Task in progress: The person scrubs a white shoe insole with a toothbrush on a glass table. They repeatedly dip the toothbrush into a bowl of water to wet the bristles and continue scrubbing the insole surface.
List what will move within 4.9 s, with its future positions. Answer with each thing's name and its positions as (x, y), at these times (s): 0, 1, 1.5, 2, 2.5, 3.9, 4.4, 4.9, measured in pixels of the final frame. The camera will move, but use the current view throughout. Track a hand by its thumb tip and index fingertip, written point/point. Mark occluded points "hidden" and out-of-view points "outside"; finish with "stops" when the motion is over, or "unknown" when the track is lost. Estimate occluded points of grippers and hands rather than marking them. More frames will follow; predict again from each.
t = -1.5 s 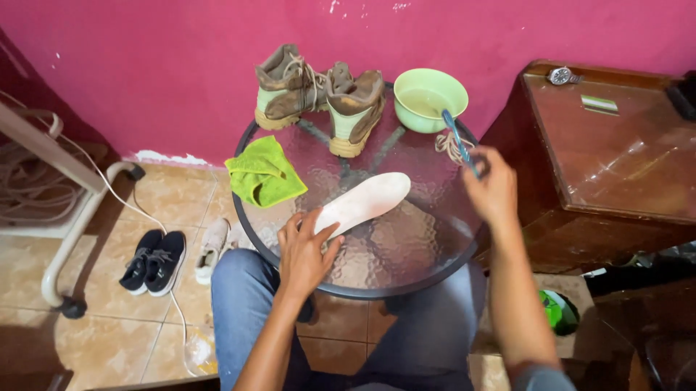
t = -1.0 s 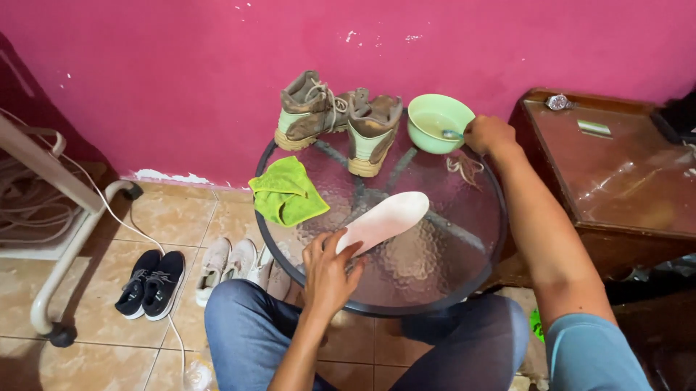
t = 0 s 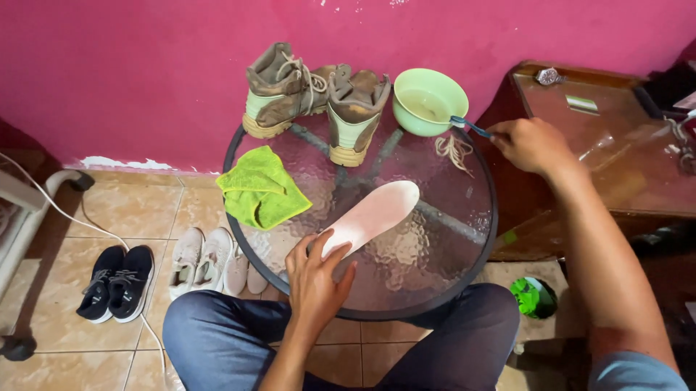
white shoe insole: (370, 218) (369, 210) (380, 204) (382, 201) (380, 200) (383, 203) stops
blue toothbrush: (480, 131) (410, 233) (382, 255) (389, 250) (408, 228) (425, 225) (410, 236) (465, 202)
left hand: (352, 264)/(350, 247) (365, 270)/(356, 241) (357, 262)/(353, 247) stops
right hand: (495, 139)/(490, 134) (422, 255)/(421, 259) (406, 267)/(407, 273) (407, 266)/(401, 264) (422, 260)/(418, 257) (435, 253)/(432, 248) (428, 251)/(428, 256) (471, 232)/(465, 219)

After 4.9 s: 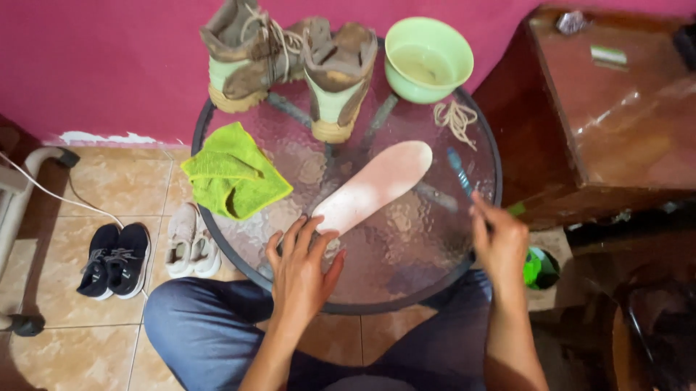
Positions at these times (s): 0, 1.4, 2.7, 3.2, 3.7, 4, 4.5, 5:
blue toothbrush: (465, 182) (433, 195) (413, 190) (363, 214) (356, 222) (370, 222) (373, 223) (418, 195)
right hand: (470, 216)/(465, 202) (441, 224)/(437, 220) (430, 217)/(417, 199) (408, 230)/(401, 237) (394, 237)/(380, 235) (405, 241)/(401, 239) (394, 242)/(384, 232) (433, 232)/(430, 229)

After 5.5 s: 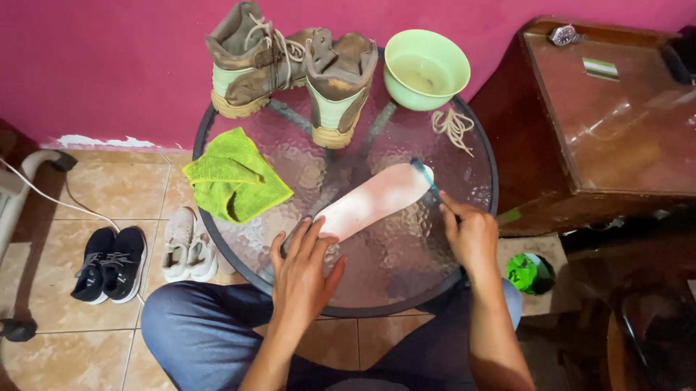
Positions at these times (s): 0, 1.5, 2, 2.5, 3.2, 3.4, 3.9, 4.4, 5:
blue toothbrush: (433, 187) (396, 218) (360, 238) (377, 231) (413, 220) (395, 239) (388, 246) stops
right hand: (442, 215)/(435, 207) (418, 235)/(405, 224) (392, 255)/(391, 258) (395, 253)/(393, 259) (422, 251)/(419, 253) (420, 259)/(417, 260) (418, 257)/(410, 252) (411, 258)/(404, 253) (414, 262)/(406, 257)

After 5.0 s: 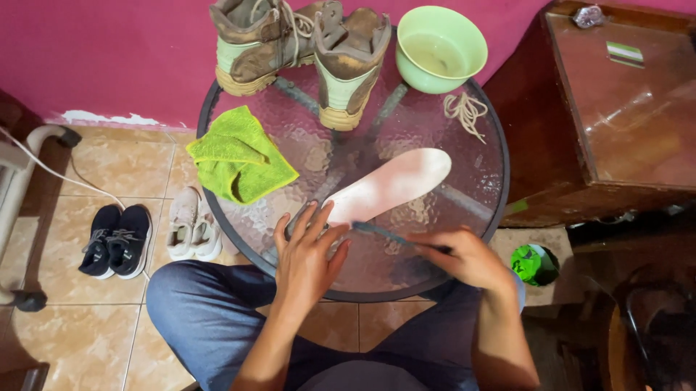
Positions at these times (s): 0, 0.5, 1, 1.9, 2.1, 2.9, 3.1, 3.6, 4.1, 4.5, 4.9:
blue toothbrush: (394, 237) (417, 222) (412, 218) (402, 225) (414, 214) (457, 199) (449, 199) (391, 218) (415, 198) (438, 185) (448, 187)
right hand: (420, 250)/(412, 245) (438, 242)/(431, 232) (430, 247)/(425, 246) (432, 245)/(430, 247) (429, 242)/(423, 239) (459, 230)/(454, 232) (460, 226)/(455, 222) (426, 238)/(425, 237) (428, 222)/(417, 204) (445, 197)/(442, 189) (455, 210)/(449, 195)

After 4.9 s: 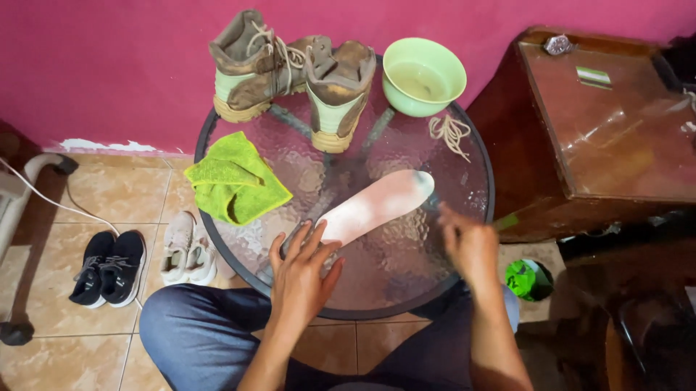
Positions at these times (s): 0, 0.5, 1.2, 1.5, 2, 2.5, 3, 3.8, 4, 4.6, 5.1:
white shoe insole: (374, 209) (374, 207) (375, 207) (371, 215) (372, 212) (360, 203) stops
blue toothbrush: (435, 203) (444, 204) (407, 221) (460, 188) (462, 190) (454, 192) (432, 198) (381, 231) (390, 222) (400, 212) (431, 194)
left hand: (341, 260)/(340, 248) (342, 260)/(339, 247) (339, 258)/(338, 249) (330, 253)/(326, 253) (333, 254)/(331, 251) (333, 250)/(325, 245) (336, 252)/(327, 238) stops
right hand: (442, 225)/(436, 210) (449, 234)/(446, 228) (430, 239)/(424, 224) (472, 209)/(472, 196) (471, 220)/(470, 206) (464, 213)/(463, 202) (446, 221)/(443, 205) (408, 246)/(405, 245) (402, 247)/(398, 242) (413, 242)/(408, 235) (436, 224)/(430, 216)

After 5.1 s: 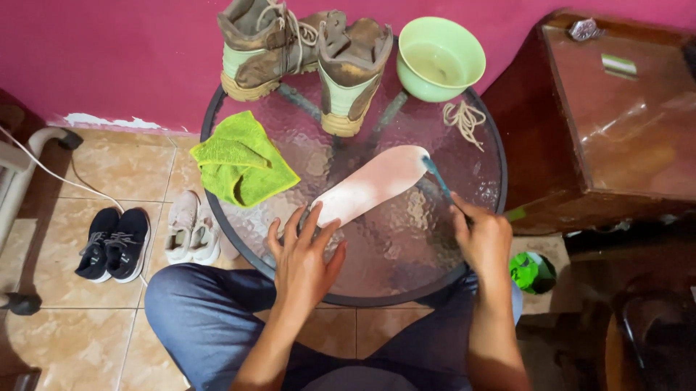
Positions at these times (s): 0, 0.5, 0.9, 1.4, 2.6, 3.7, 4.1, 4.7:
white shoe insole: (370, 187) (373, 188) (372, 189) (372, 189) (376, 191) (376, 195) (395, 242) (396, 231)
blue toothbrush: (443, 185) (420, 198) (432, 197) (445, 188) (367, 209) (416, 213) (478, 168) (476, 175)
left hand: (345, 245)/(338, 228) (344, 245)/(337, 227) (343, 246)/(338, 227) (345, 246)/(338, 228) (350, 248)/(341, 228) (346, 248)/(340, 229) (357, 254)/(335, 252) (453, 310)/(459, 259)
right hand: (446, 216)/(441, 207) (434, 225)/(428, 218) (441, 228)/(439, 226) (448, 218)/(444, 224) (392, 233)/(390, 234) (441, 234)/(434, 221) (482, 199)/(486, 184) (480, 205)/(483, 189)

